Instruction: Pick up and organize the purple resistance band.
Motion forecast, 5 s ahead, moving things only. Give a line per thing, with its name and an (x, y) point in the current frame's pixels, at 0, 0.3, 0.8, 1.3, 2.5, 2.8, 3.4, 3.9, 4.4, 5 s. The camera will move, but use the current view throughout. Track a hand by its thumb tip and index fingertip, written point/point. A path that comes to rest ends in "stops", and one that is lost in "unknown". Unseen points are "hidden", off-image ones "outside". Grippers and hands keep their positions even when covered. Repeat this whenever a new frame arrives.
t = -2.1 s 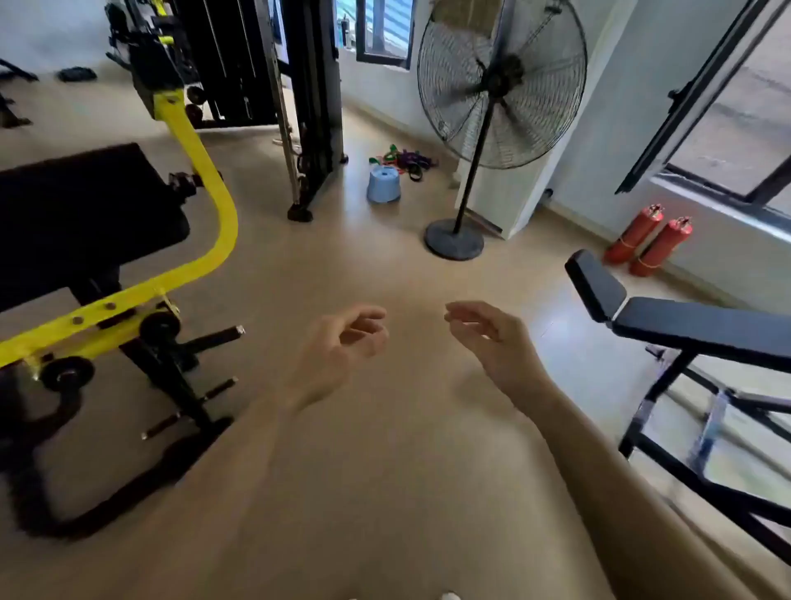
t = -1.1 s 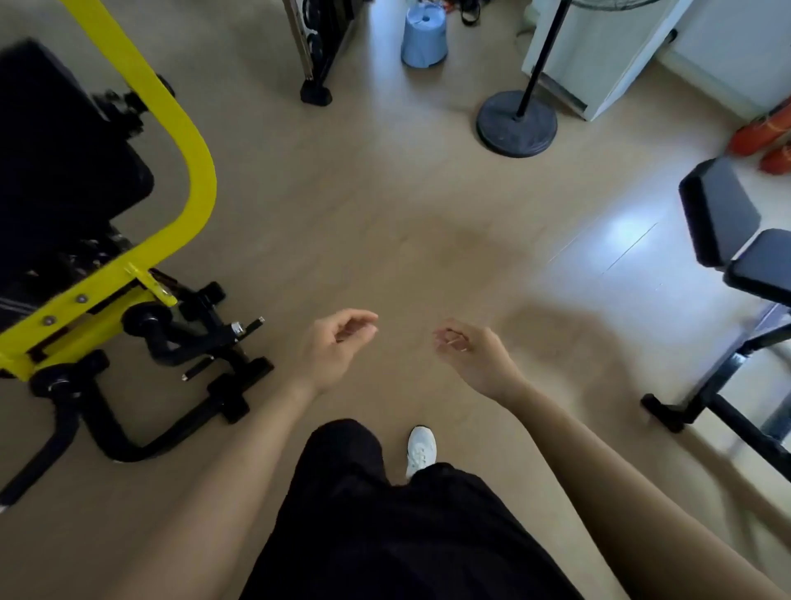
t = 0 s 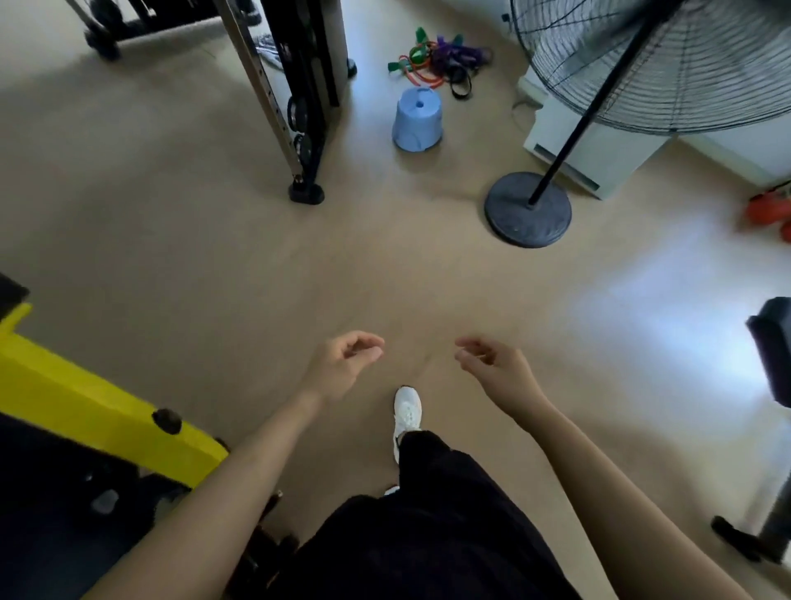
purple resistance band: (457, 54) (457, 54) (457, 54) (457, 54) (457, 54) (457, 54) (457, 54) (451, 56) (451, 47) outside
left hand: (382, 353)/(386, 349) (346, 252)/(354, 247) (305, 98)/(312, 96) (310, 20)/(317, 22) outside outside outside (442, 43)/(440, 43) (440, 38)/(442, 37) outside
right hand: (460, 353)/(453, 348) (426, 240)/(422, 238) (372, 98)/(371, 97) (375, 14)/(375, 16) outside outside outside (457, 49)/(459, 45) (461, 41)/(461, 40) outside

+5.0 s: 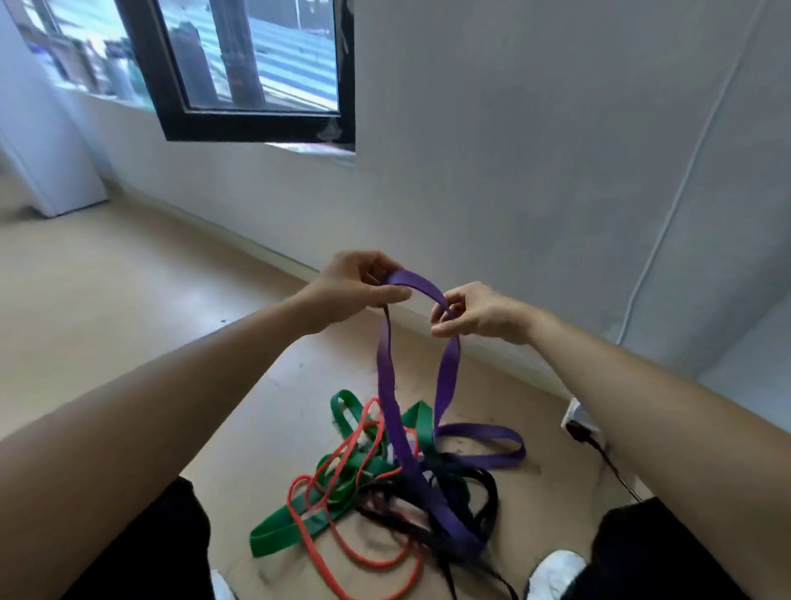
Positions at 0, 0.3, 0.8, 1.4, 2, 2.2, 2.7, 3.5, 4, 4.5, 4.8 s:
purple resistance band: (388, 377) (429, 322) (416, 338) (439, 354) (438, 326) (456, 335) (480, 310) (437, 327) (436, 239) (420, 222) (419, 263)
left hand: (408, 295)/(402, 279) (405, 179)/(405, 175) (362, 230)/(365, 225) (424, 319)/(427, 301) (405, 215)/(409, 220) (368, 175)/(377, 185) (352, 284)/(358, 285) (423, 256)/(420, 262) (349, 212)/(352, 226) (399, 247)/(397, 252) (423, 271)/(423, 264)
right hand: (435, 335)/(435, 328) (413, 229)/(404, 221) (404, 276)/(403, 274) (417, 315)/(416, 304) (435, 333)/(428, 323) (435, 310)/(429, 306) (469, 230)/(465, 231) (423, 304)/(420, 291) (449, 267)/(451, 274) (425, 228)/(424, 235) (419, 297)/(414, 270)

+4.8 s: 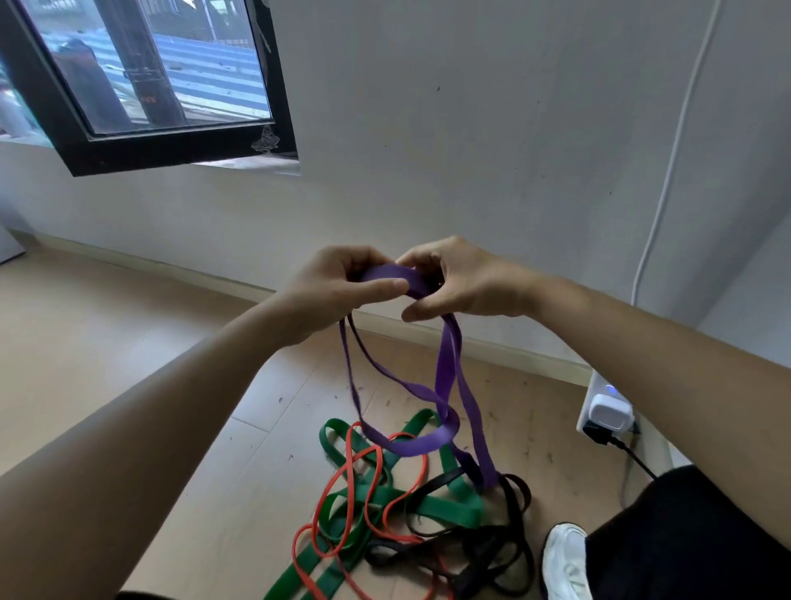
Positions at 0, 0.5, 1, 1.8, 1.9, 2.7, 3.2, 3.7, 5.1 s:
purple resistance band: (395, 275) (375, 252) (392, 234) (378, 285) (381, 280) (373, 380) (382, 398) (358, 431) (356, 464)
black resistance band: (460, 538) (460, 538) (460, 538) (460, 538) (460, 538) (448, 535) (465, 530) (427, 451) (524, 266)
left hand: (407, 287)/(403, 278) (334, 232)/(341, 238) (391, 267)/(378, 279) (353, 271)/(338, 285) (339, 244)/(330, 264) (344, 319)/(330, 334) (353, 337)/(340, 345) (355, 357)/(326, 366) (338, 389)/(321, 394)
right hand: (406, 317)/(393, 285) (428, 330)/(425, 326) (402, 248)/(399, 229) (446, 339)/(439, 332) (437, 342)/(432, 329) (439, 506)/(451, 478) (447, 475)/(455, 480) (436, 315)/(444, 326) (519, 65)/(508, 86)

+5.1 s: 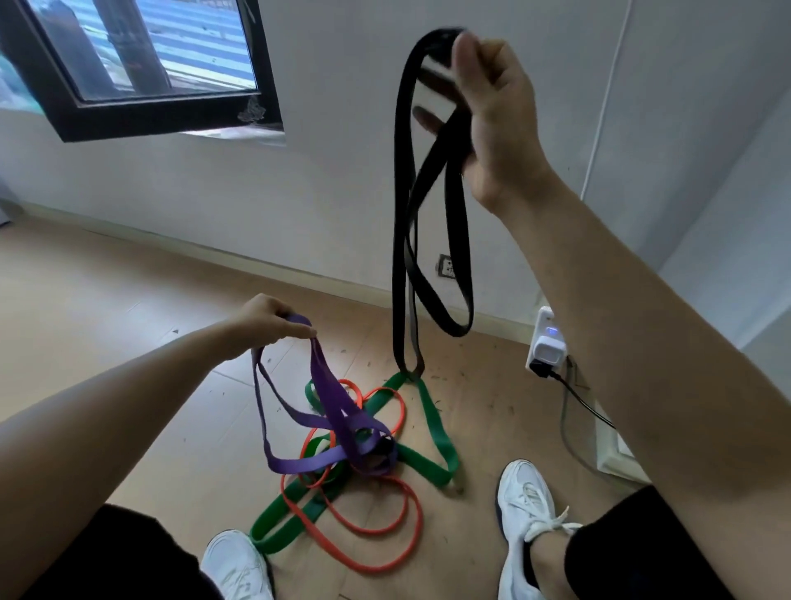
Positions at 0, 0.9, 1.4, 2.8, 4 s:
purple resistance band: (331, 396) (337, 352) (343, 277) (310, 267) (346, 321)
black resistance band: (420, 198) (424, 469) (395, 431) stops
left hand: (317, 333)/(301, 338) (314, 272)/(301, 276) (305, 218)/(298, 227) (224, 200)/(228, 212) (351, 245)/(339, 242)
right hand: (451, 52)/(444, 69) (407, 394)/(410, 369) (324, 312)/(325, 302) (429, 386)/(426, 371) (340, 304)/(333, 283)

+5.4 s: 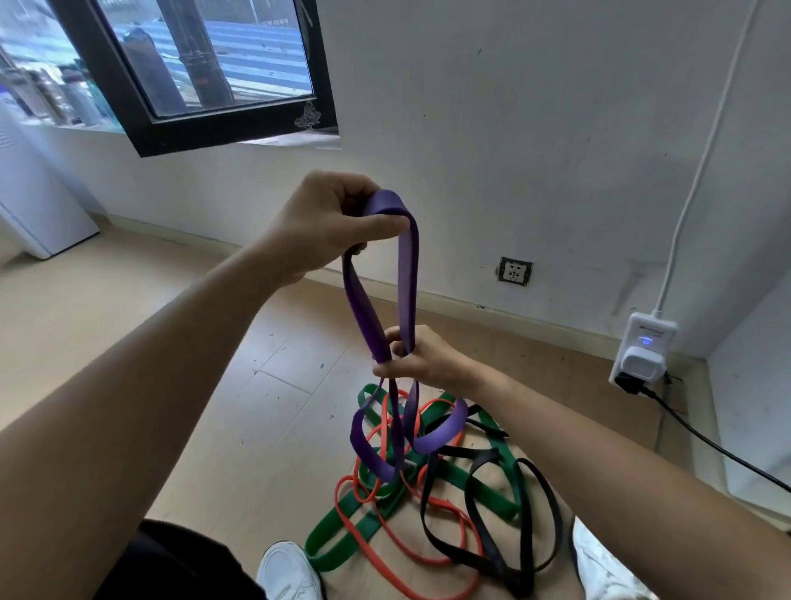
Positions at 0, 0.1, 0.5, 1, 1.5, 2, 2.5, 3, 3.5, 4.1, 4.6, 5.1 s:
purple resistance band: (373, 328) (374, 330) (404, 334) (421, 298) (444, 309) (462, 288) (441, 300) (419, 298) (421, 315) (432, 322) (452, 311) (455, 341)
left hand: (402, 225)/(393, 219) (399, 227)/(388, 219) (343, 252)/(340, 244) (309, 317)/(309, 305) (407, 339)/(414, 314) (488, 308)/(455, 252) (453, 321)/(446, 267) (414, 323)/(430, 271) (421, 336)/(431, 288) (425, 349)/(431, 317) (445, 329)/(446, 318) (458, 365)/(456, 334)
right hand: (376, 368)/(379, 362) (377, 374)/(381, 363) (415, 372)/(415, 358) (454, 318)/(448, 302) (448, 271)/(437, 238) (434, 242)/(430, 207) (469, 250)/(457, 214) (472, 307)/(460, 276) (442, 334)/(434, 313) (460, 332)/(453, 302) (466, 332)/(468, 324) (476, 359)/(478, 355)

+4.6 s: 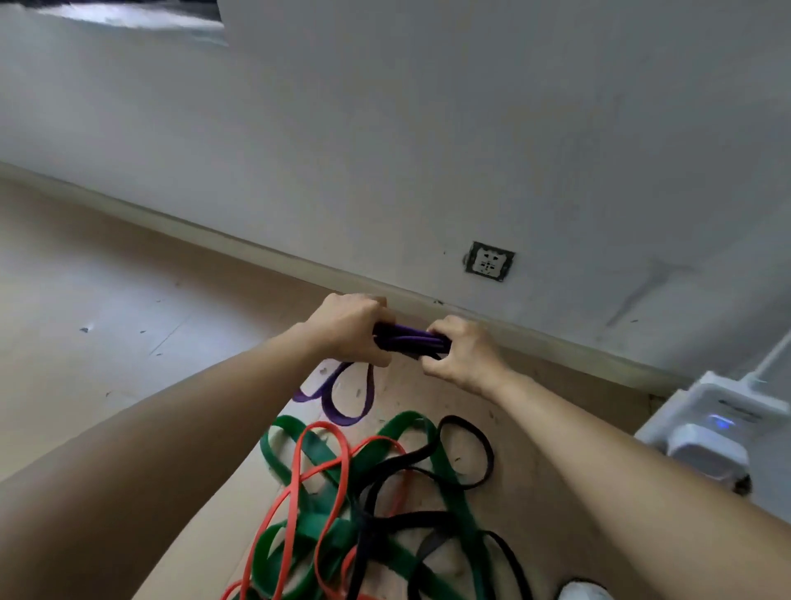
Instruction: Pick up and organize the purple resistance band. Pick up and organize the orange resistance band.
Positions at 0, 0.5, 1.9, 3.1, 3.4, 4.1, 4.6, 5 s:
purple resistance band: (402, 340) (405, 363) (409, 346) (427, 424) stops
orange resistance band: (315, 501) (315, 501) (315, 501) outside outside (190, 580) (291, 535) (244, 488)
green resistance band: (346, 501) (346, 501) (346, 501) outside outside stops
left hand: (390, 355)/(391, 335) (406, 386)/(404, 339) (362, 408)/(358, 386) outside outside outside outside/(281, 591) (240, 555)/(268, 526)
right hand: (420, 360)/(423, 346) (430, 376)/(433, 368) (442, 389)/(454, 344) outside outside outside/(440, 583) (478, 431)/(452, 394) (541, 327)/(532, 298)

